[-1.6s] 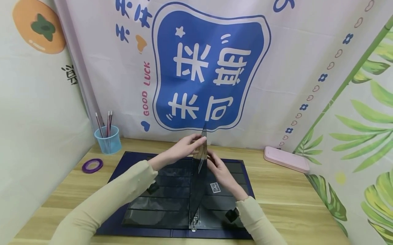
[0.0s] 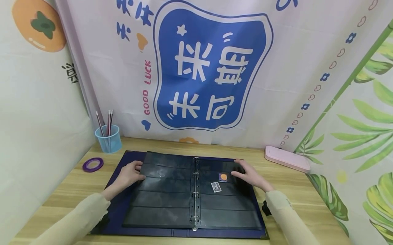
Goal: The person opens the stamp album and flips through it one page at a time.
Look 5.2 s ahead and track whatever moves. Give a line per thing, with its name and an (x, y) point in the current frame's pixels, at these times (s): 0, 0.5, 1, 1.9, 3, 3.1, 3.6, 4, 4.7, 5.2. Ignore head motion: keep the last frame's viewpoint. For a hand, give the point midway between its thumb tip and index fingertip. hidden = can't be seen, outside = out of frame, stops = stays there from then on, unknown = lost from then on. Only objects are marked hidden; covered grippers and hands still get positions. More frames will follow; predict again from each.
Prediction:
black album page with orange and grey stamps: (225, 193) (225, 193) (225, 193) (225, 192) (224, 192) (225, 190) (221, 182) (214, 176) (207, 176) (205, 176)
left hand: (139, 170) (144, 173) (151, 178) (152, 179) unknown

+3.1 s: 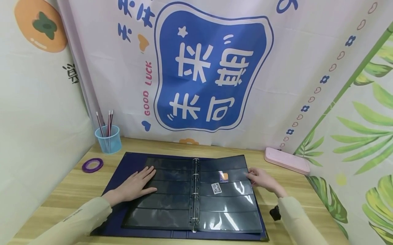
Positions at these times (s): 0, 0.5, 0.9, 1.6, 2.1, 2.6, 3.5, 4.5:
black album page with orange and grey stamps: (227, 191) (227, 185) (223, 180) (216, 176) (211, 175) (208, 175) (177, 176) (163, 189)
right hand: (240, 176) (238, 162) (231, 148) (217, 141) (219, 145) (213, 148) (207, 162) (217, 182)

